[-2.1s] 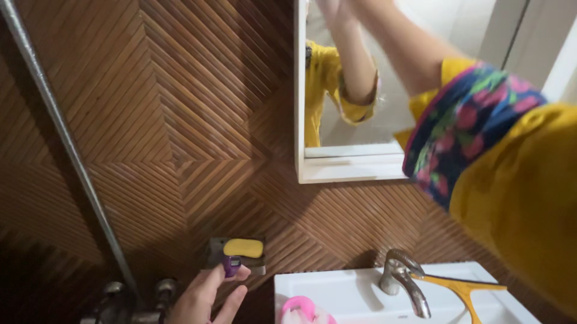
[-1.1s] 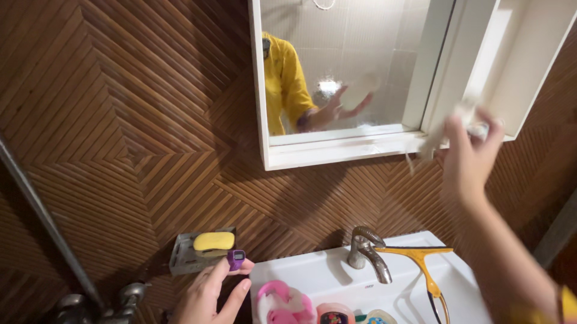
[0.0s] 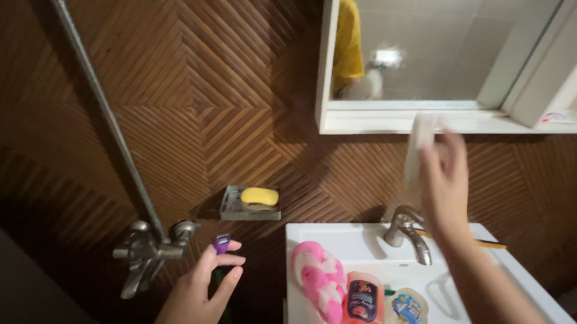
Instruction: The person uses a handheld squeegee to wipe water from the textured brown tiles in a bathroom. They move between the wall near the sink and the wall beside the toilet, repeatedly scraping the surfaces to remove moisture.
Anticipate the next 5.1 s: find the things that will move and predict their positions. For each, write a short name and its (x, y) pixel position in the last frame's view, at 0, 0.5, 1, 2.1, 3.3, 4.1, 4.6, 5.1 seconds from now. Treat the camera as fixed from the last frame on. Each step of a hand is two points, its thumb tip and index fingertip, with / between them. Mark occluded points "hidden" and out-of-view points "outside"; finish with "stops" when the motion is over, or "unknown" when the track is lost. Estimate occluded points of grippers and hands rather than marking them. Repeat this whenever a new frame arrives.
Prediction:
yellow handheld squeegee: (482, 244) (482, 244) (482, 244) (482, 244) (482, 244) outside outside outside
beige oval scrub pad: (421, 148) (328, 99) (394, 56) (342, 228) (361, 247) stops
left hand: (237, 270)/(232, 239) (255, 271)/(245, 232) (251, 270)/(241, 231) (218, 259)/(228, 265) (374, 276)/(376, 273) (475, 314)/(468, 300) outside/(531, 306) outside
right hand: (421, 151)/(436, 127) (336, 102)/(335, 87) (392, 61)/(396, 55) (332, 239)/(352, 225) (455, 323)/(480, 307) (533, 310)/(542, 315) outside (509, 210)/(508, 216)

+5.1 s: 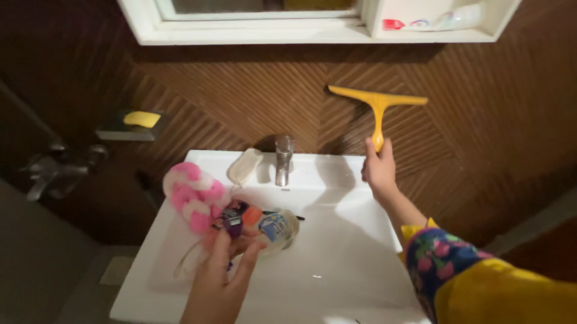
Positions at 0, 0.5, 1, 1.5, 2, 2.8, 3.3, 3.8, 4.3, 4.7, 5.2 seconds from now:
yellow handheld squeegee: (379, 112) (335, 95) (340, 165) (222, 83) (220, 157) (228, 153) (205, 162) (91, 166) outside outside outside
left hand: (252, 249)/(247, 235) (238, 262)/(235, 245) (162, 263)/(158, 244) (49, 258)/(54, 241) outside outside outside outside outside outside outside
right hand: (366, 140)/(370, 147) (334, 130)/(342, 137) (331, 182)/(337, 191) (214, 114)/(226, 121) (205, 169)/(222, 173) (215, 170)/(233, 173) (193, 185)/(208, 190) (75, 202)/(94, 203) outside outside outside

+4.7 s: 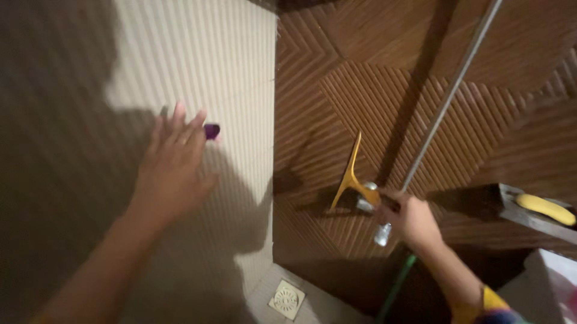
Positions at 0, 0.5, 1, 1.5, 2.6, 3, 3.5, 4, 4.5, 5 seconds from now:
yellow handheld squeegee: (355, 184) (309, 142) (304, 157) (328, 169) (316, 90) (309, 90) (365, 107) (295, 95) (394, 89) (285, 74)
left hand: (214, 174)/(203, 130) (183, 110)/(172, 87) (208, 121)/(188, 90) (206, 111)/(199, 101) (205, 109)/(205, 93) (207, 108)/(209, 92) (208, 113)/(198, 104) (223, 113)/(208, 100) (208, 116)/(197, 101) (213, 105)/(205, 98)
right hand: (377, 209)/(383, 192) (332, 153)/(332, 142) (327, 171)/(327, 161) (346, 181)/(348, 173) (336, 107)/(342, 96) (331, 110)/(334, 100) (381, 129)/(386, 118) (316, 108)/(321, 99) (422, 107)/(429, 95) (304, 86)/(310, 77)

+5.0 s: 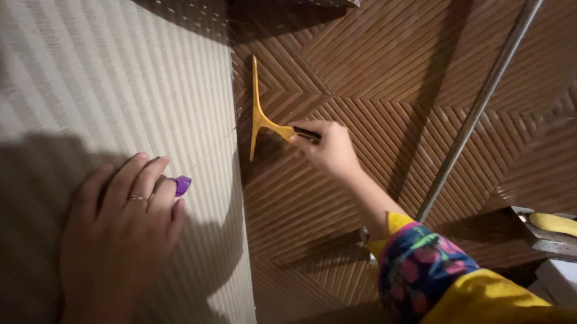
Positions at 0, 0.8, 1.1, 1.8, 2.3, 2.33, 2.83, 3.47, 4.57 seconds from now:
yellow handheld squeegee: (269, 124) (336, 102) (278, 134) outside (389, 166) (386, 173) (359, 135) (387, 212) (526, 241)
left hand: (179, 196)/(164, 187) (189, 234)/(166, 208) (189, 237)/(167, 214) (304, 13)/outside (299, 36)/(278, 1) (299, 36)/(278, 3) (292, 33)/outside (297, 29)/outside (303, 28)/(297, 22)
right hand: (297, 138)/(300, 124) (369, 129)/(374, 115) (307, 143)/(307, 135) (484, 46)/(486, 26) (389, 201)/(379, 211) (386, 207)/(376, 216) (378, 181)/(381, 196) (393, 242)/(383, 251) (499, 284)/(504, 277)

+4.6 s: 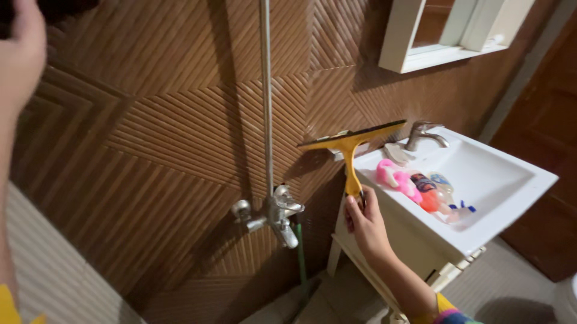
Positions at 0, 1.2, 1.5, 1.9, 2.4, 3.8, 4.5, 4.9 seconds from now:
yellow handheld squeegee: (349, 157) (314, 132) (313, 125) (312, 128) (329, 144) (275, 188) (256, 151) (255, 147)
left hand: (35, 30)/(19, 22) (6, 30)/outside (5, 34)/outside (26, 18)/(25, 20) (31, 12)/(33, 6) unknown
right hand: (349, 197)/(349, 189) (323, 163)/(321, 157) (320, 156)/(318, 151) (320, 160)/(322, 152) (336, 176)/(342, 169) (298, 215)/(296, 224) (271, 178)/(273, 200) (266, 175)/(262, 195)

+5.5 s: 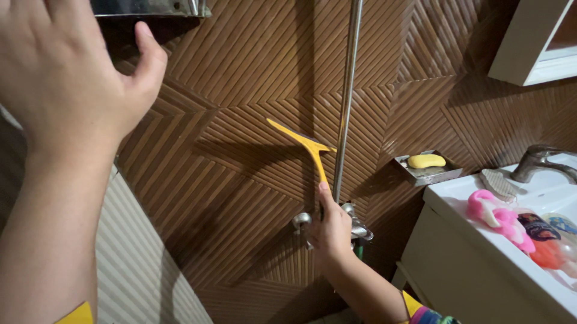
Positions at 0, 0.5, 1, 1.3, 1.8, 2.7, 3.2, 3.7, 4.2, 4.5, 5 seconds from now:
yellow handheld squeegee: (316, 157) (313, 153) (298, 145) (274, 142) (295, 146) (293, 143) (293, 141) (300, 142) (291, 132) (297, 132) (279, 122)
left hand: (109, 49)/(77, 31) (105, 48)/(70, 28) (104, 50)/(69, 31) (105, 52)/(69, 30) (105, 61)/(63, 33) unknown
right hand: (324, 186)/(312, 199) (324, 181)/(315, 206) (309, 177)/(302, 203) (297, 173)/(300, 204) (311, 180)/(309, 210) (307, 177)/(302, 203) (313, 178)/(309, 207) (316, 177)/(311, 207) (308, 170)/(307, 197) (316, 169)/(308, 194) (297, 161)/(294, 191)

